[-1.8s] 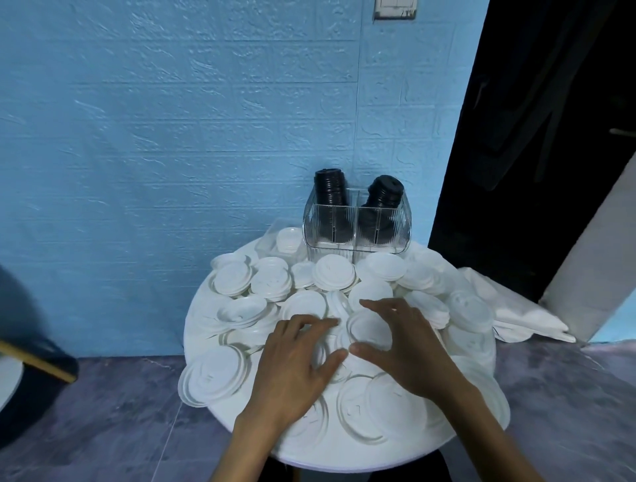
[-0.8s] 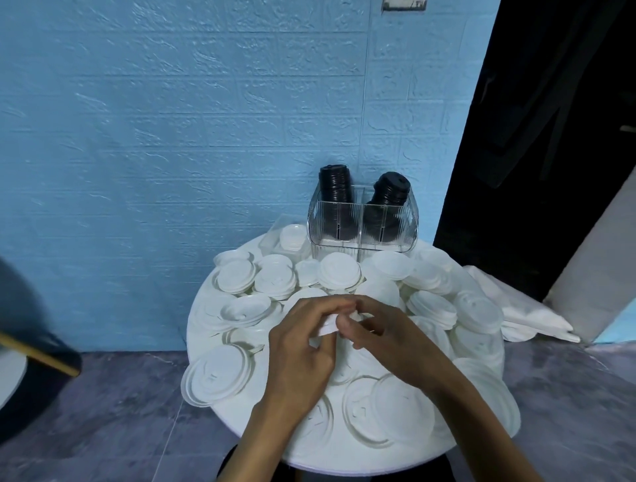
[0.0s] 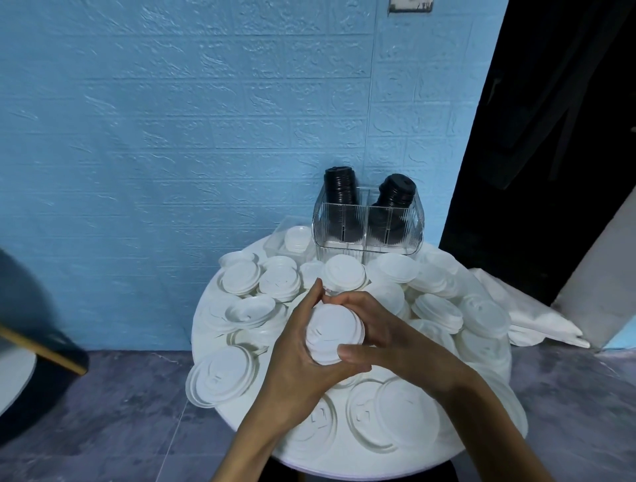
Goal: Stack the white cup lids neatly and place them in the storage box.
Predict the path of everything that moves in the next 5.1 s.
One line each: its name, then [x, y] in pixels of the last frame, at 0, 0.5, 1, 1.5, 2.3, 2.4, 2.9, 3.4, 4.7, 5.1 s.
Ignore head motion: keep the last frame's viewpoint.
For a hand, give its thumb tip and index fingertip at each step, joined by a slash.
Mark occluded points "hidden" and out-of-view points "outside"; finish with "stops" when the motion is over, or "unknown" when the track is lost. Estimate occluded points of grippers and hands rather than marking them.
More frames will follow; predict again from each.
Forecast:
stack of white cup lids: [334, 334] [329, 340] [314, 340] [308, 329] [324, 337] [327, 337] [322, 342] [328, 346] [336, 342] [376, 357]
white cup lid: hidden [379, 360] [367, 350] [375, 325] [326, 327] [327, 328] hidden hidden hidden hidden
left hand: [371, 372]/[324, 284] [366, 369]/[332, 293] [356, 368]/[332, 322] [342, 337]/[318, 294] [355, 356]/[323, 291] [361, 357]/[320, 286] [364, 374]/[337, 312] [364, 370]/[342, 313] [369, 367]/[348, 316] [416, 388]/[391, 328]
right hand: [335, 352]/[331, 303] [340, 355]/[333, 312] [351, 376]/[352, 325] [361, 357]/[367, 301] [313, 362]/[320, 308] [319, 366]/[321, 309] [372, 430]/[365, 338] [397, 458]/[375, 369] [354, 379]/[363, 296] [418, 409]/[420, 324]

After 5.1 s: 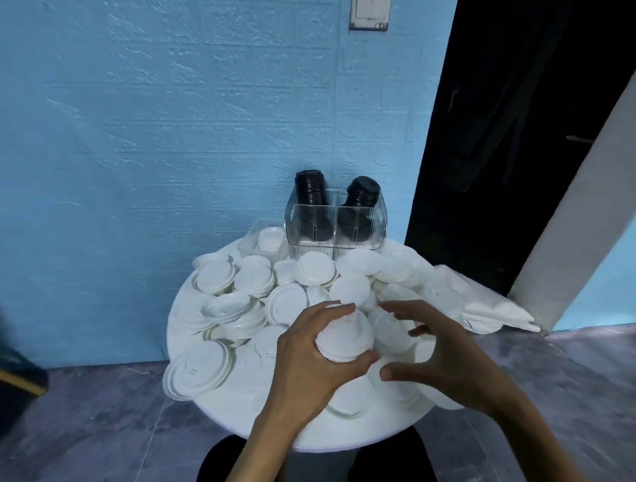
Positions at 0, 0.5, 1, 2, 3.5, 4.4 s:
stack of white cup lids: [344, 336] [382, 350] [379, 354] [360, 343] stops
white cup lid: [437, 383] [457, 379] [444, 370] [378, 326] hidden hidden
white cup lid: [399, 388] [399, 388] [399, 388] [399, 388] [435, 368] [372, 332]
left hand: [378, 359]/[357, 310] [412, 377]/[397, 326] [409, 381]/[394, 330] [392, 378]/[345, 288] [395, 371]/[366, 323] [399, 376]/[350, 285]
right hand: [381, 378]/[382, 306] [433, 415]/[438, 337] [424, 395]/[433, 338] [375, 313]/[370, 300] [414, 374]/[418, 347] [365, 297]/[366, 304]

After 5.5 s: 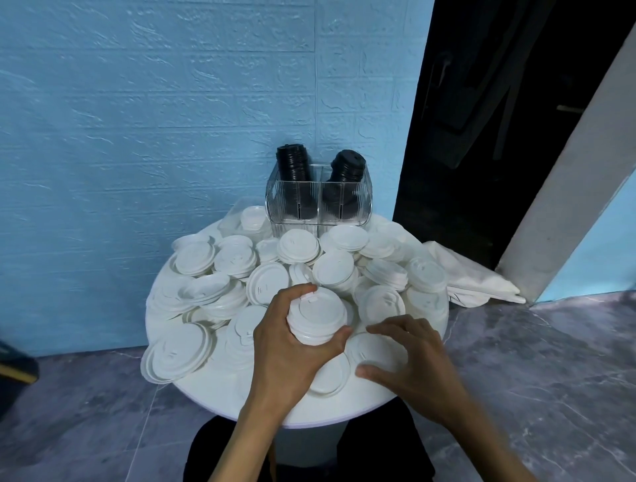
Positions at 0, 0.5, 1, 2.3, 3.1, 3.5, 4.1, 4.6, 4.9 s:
stack of white cup lids: [317, 317] [316, 318] [322, 317] [276, 314] [295, 317] [301, 315] [303, 318] [307, 322] [311, 321]
white cup lid: [376, 355] [384, 356] [324, 307] hidden hidden hidden hidden hidden hidden
white cup lid: [330, 374] [330, 374] [330, 374] [318, 364] [297, 306] [302, 304] hidden hidden hidden
white cup lid: [382, 306] [382, 306] [382, 306] [382, 306] [382, 306] [382, 306] [382, 306] [382, 313] [370, 295]
left hand: [352, 334]/[317, 292] [351, 337]/[316, 290] [354, 341]/[310, 270] [311, 328]/[277, 292] [338, 349]/[286, 266] [342, 345]/[296, 278] [343, 335]/[299, 291] [347, 340]/[306, 296] [353, 340]/[310, 295]
right hand: [358, 373]/[366, 332] [374, 377]/[375, 341] [320, 325]/[324, 292] [321, 386]/[324, 371] [293, 286]/[301, 294] [300, 291]/[304, 274] [355, 281]/[359, 275] [360, 332]/[378, 289] [343, 312]/[361, 271]

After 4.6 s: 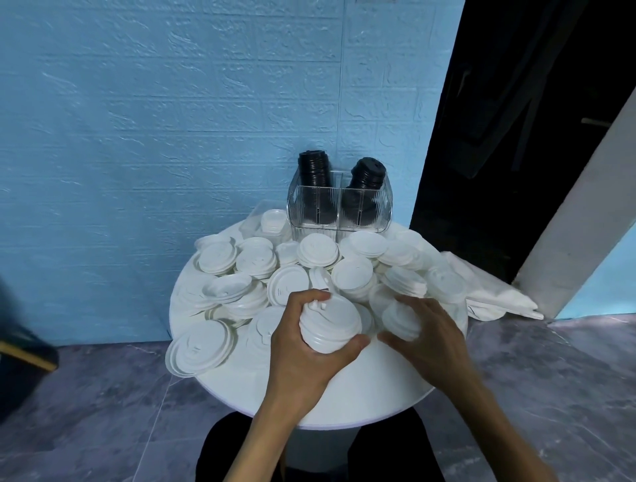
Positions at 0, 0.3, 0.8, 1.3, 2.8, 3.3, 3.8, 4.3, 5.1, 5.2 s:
stack of white cup lids: [330, 324] [334, 323] [340, 322] [325, 319] [347, 320] [353, 314] [349, 312] [350, 311] [366, 304] [367, 303]
white cup lid: [401, 320] [393, 301] [344, 312] hidden hidden hidden hidden hidden hidden hidden
white cup lid: hidden hidden [402, 316] [386, 309] [351, 309] hidden hidden hidden hidden hidden
white cup lid: [405, 280] [405, 280] [405, 280] [405, 280] hidden [397, 277] [394, 280] [353, 297] hidden hidden
white cup lid: hidden hidden hidden hidden hidden hidden hidden [412, 280] [398, 281] [396, 285]
left hand: [369, 344]/[330, 299] [375, 345]/[333, 298] [366, 344]/[333, 270] [366, 335]/[325, 300] [382, 335]/[346, 297] [387, 330]/[353, 294] [381, 328]/[345, 293] [384, 328]/[336, 266] [400, 320]/[363, 282] [400, 317]/[363, 280]
right hand: [378, 338]/[397, 296] [364, 316]/[382, 277] [320, 328]/[325, 288] [367, 307]/[383, 280] [373, 275]/[369, 283] [385, 275]/[404, 266] [381, 281]/[399, 261] [341, 319]/[348, 285] [380, 288]/[395, 266] [379, 295]/[395, 269]

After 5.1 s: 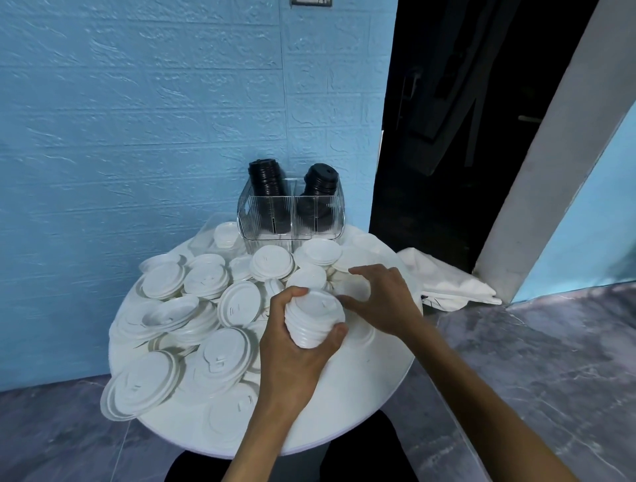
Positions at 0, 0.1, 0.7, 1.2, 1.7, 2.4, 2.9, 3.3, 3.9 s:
stack of white cup lids: [314, 319] [315, 317] [316, 313] [320, 314] [301, 307] [309, 312] [319, 314] stops
white cup lid: [352, 288] [350, 292] [336, 280] [322, 305] hidden hidden hidden hidden hidden
white cup lid: hidden hidden hidden hidden [347, 311] [316, 292] [323, 300] hidden hidden
white cup lid: [399, 286] [399, 286] [399, 286] [399, 286] [399, 286] [399, 286] [399, 286] [398, 273] [389, 284]
left hand: [349, 332]/[310, 297] [348, 329]/[310, 294] [353, 318]/[307, 278] [350, 323]/[315, 281] [330, 316]/[294, 284] [339, 322]/[288, 268] [352, 321]/[315, 283] [349, 327]/[318, 300] [347, 326]/[313, 296]
right hand: [334, 297]/[350, 272] [335, 304]/[351, 276] [317, 293]/[325, 263] [308, 321]/[313, 282] [334, 326]/[342, 286] [310, 310]/[312, 283] [318, 311]/[315, 298] [375, 274]/[391, 253] [369, 297]/[385, 270]

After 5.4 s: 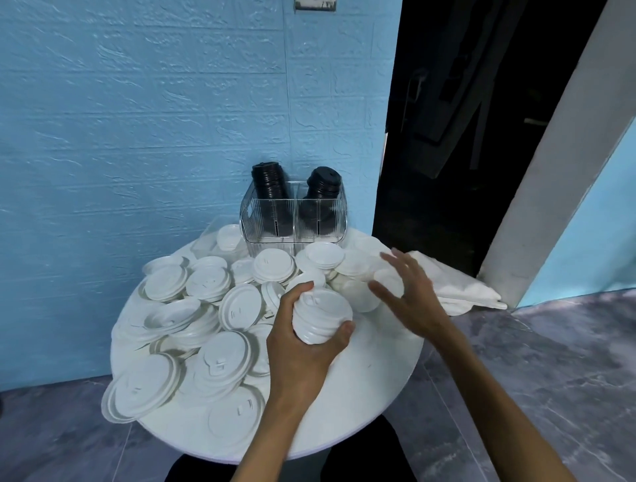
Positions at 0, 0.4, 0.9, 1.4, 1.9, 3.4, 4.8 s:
stack of white cup lids: [322, 316] [326, 316] [329, 318] [325, 310] [330, 316] [334, 317] [308, 315]
white cup lid: [390, 283] [390, 286] [376, 261] [331, 295] hidden hidden hidden
white cup lid: hidden hidden hidden hidden hidden [355, 288] [305, 291]
left hand: [353, 325]/[315, 287] [356, 327]/[322, 287] [360, 331]/[325, 286] [362, 319]/[316, 271] [361, 318]/[325, 281] [357, 318]/[329, 285] [303, 282]/[298, 266]
right hand: [370, 284]/[379, 256] [373, 294]/[389, 268] [359, 273]/[370, 228] [333, 302]/[323, 283] [342, 309]/[323, 292] [358, 305]/[366, 271] [326, 289]/[308, 270]

